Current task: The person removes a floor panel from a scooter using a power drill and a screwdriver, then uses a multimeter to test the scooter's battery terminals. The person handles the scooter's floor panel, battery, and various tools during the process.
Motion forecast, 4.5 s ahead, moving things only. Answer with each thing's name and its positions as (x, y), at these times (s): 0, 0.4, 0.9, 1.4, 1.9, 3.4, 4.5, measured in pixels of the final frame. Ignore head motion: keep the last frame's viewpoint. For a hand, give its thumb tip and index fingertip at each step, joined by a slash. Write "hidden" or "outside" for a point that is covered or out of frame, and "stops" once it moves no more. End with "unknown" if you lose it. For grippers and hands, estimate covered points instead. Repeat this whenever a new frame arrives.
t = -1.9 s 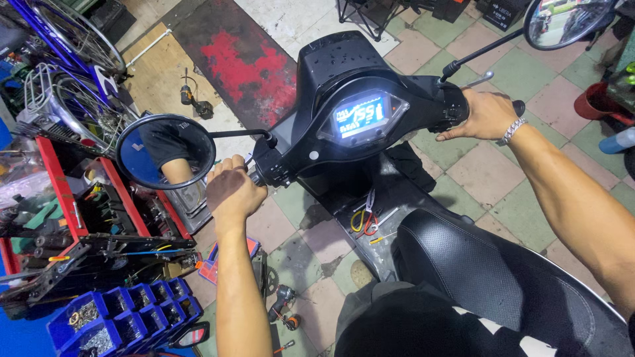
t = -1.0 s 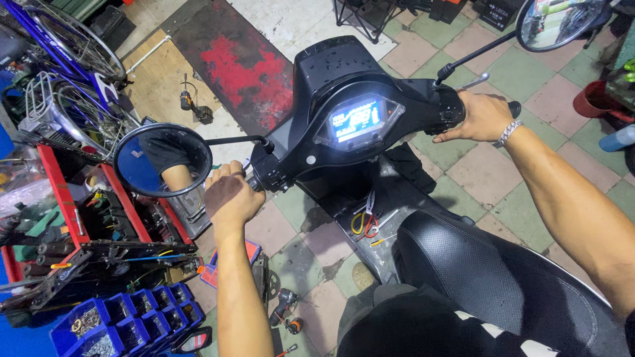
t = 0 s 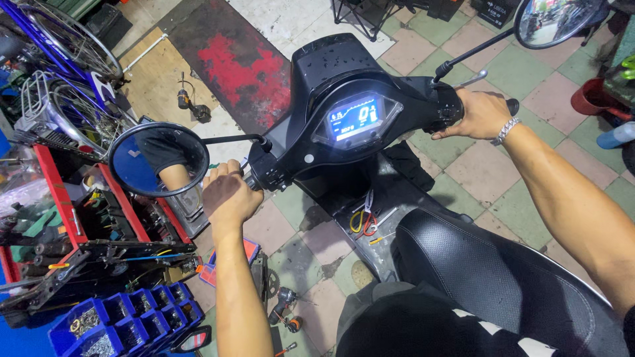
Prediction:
left hand: (258, 185)/(238, 172) (257, 186)/(238, 172) (258, 184)/(239, 172) (266, 190)/(241, 172) (349, 301)/(343, 294) (358, 278)/(356, 276) (354, 212)/(353, 208)
right hand: (436, 141)/(445, 96) (438, 143)/(448, 96) (455, 99)/(460, 106) (450, 135)/(472, 110) (382, 140)/(376, 147) (412, 211)/(426, 206) (419, 208)/(430, 201)

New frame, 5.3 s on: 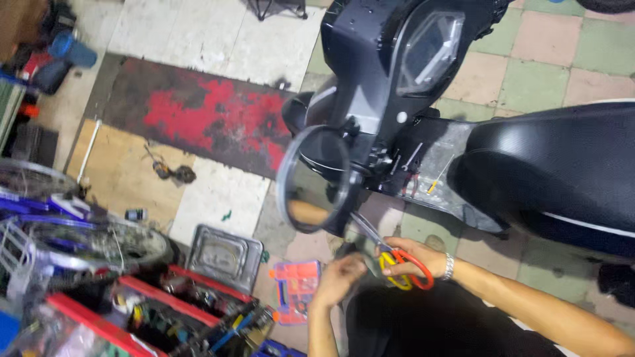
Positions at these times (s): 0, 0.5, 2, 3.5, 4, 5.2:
scissors with red and yellow handles: (392, 256) (324, 234) (300, 225) (307, 253) (426, 269) (438, 190)
left hand: (362, 266)/(361, 256) (319, 168)/(324, 151) (314, 152)/(317, 151) (314, 201)/(322, 195) (355, 227)/(358, 219) (417, 174)/(406, 163)
right hand: (386, 271)/(379, 257) (313, 228)/(313, 223) (306, 208)/(284, 209) (291, 255)/(310, 244) (416, 266)/(429, 266) (443, 179)/(448, 182)

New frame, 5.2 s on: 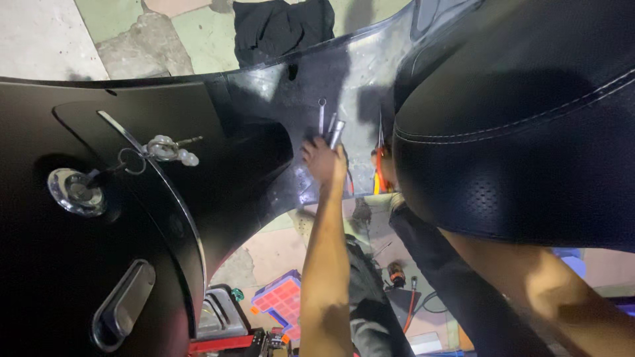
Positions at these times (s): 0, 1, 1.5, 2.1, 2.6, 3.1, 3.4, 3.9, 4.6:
scissors with red and yellow handles: (380, 164) (400, 341) outside outside outside outside outside outside outside
red and black handled pliers: (349, 180) (369, 305) outside outside outside outside outside outside outside
silver combination wrench: (321, 119) hidden hidden outside hidden hidden hidden hidden hidden
silver metal socket: (336, 133) (323, 270) outside outside outside outside outside outside outside
left hand: (339, 146)/(314, 137) (341, 279)/(334, 267) outside outside outside outside outside outside outside
right hand: (379, 141)/(387, 142) (378, 345)/(383, 340) outside outside outside outside outside outside outside

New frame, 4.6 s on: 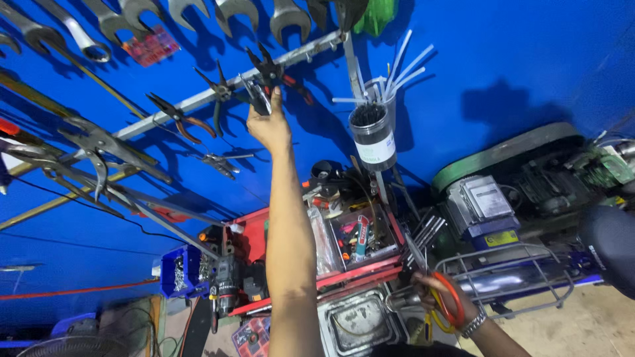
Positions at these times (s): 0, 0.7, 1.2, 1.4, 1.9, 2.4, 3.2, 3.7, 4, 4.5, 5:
scissors with red and yellow handles: (437, 293) (413, 287) (404, 302) (411, 293) (426, 290) (423, 273) (412, 307) (326, 109) (320, 76) (325, 79) (325, 79)
red and black handled pliers: (272, 74) hidden hidden hidden hidden hidden hidden (279, 85) stops
silver combination wrench: hidden (365, 288) (369, 285) (381, 282) (394, 267) (397, 254) (347, 195) (306, 146) (294, 107) (319, 160) (328, 286)
silver metal socket: (258, 98) (361, 260) (355, 265) (364, 272) (355, 235) hidden hidden hidden hidden hidden hidden
thin yellow-handled screwdriver: hidden hidden hidden hidden hidden hidden hidden hidden hidden (323, 143) (306, 276)
left hand: (275, 85)/(269, 88) (364, 266)/(370, 259) (369, 273)/(376, 263) (368, 265)/(374, 260) (358, 243)/(344, 236) (371, 340)/(374, 335) (388, 314)/(389, 295) (323, 141)/(317, 137) (318, 109)/(315, 107) (332, 159)/(343, 168) (311, 269)/(316, 271)
right hand: (420, 275)/(414, 284) (397, 280)/(400, 284) (384, 303)/(388, 298) (393, 293)/(396, 286) (410, 282)/(414, 278) (409, 271)/(411, 267) (404, 299)/(407, 315) (432, 248)/(419, 248) (456, 263)/(445, 263) (427, 261)/(418, 260) (348, 290)/(346, 292)

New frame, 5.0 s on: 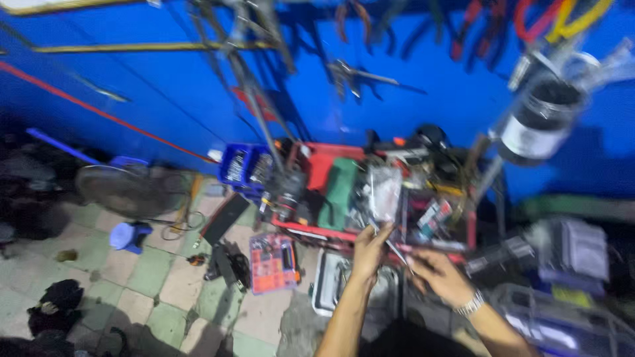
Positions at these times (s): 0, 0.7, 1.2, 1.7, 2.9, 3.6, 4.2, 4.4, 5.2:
silver combination wrench: (395, 250) (236, 65) outside outside hidden hidden hidden hidden hidden
left hand: (385, 227)/(387, 231) (234, 118)/(248, 128) outside outside (264, 190)/(262, 184) outside outside outside outside
right hand: (411, 264)/(406, 264) (340, 183)/(338, 172) unknown

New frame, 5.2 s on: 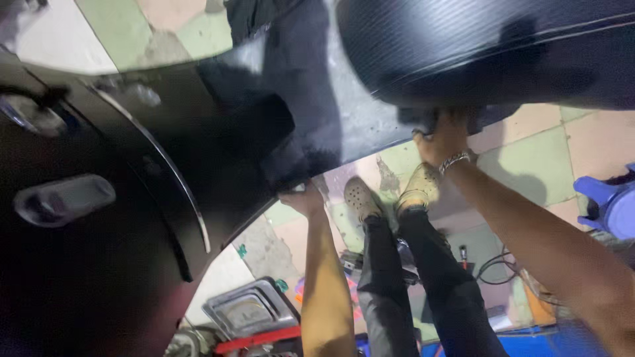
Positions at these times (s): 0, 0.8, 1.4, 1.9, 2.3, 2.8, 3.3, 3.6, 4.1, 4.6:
dusty black scooter floor mat: (332, 104) (359, 168) (513, 195) (580, 167) outside outside hidden hidden hidden hidden
left hand: (303, 174)/(283, 186) (362, 284)/(355, 275) (497, 288)/(489, 279) (558, 241)/(547, 230) (605, 224)/(594, 214) outside (441, 243)/(436, 244) (410, 264)/(406, 263) (411, 256)/(395, 237) (421, 255)/(396, 239)
right hand: (414, 135)/(439, 104) (438, 264)/(446, 257) (562, 284)/(565, 288) (629, 224)/(631, 221) outside outside (525, 255)/(516, 248) (484, 270)/(479, 266) (448, 280)/(448, 279) (447, 285)/(447, 259)

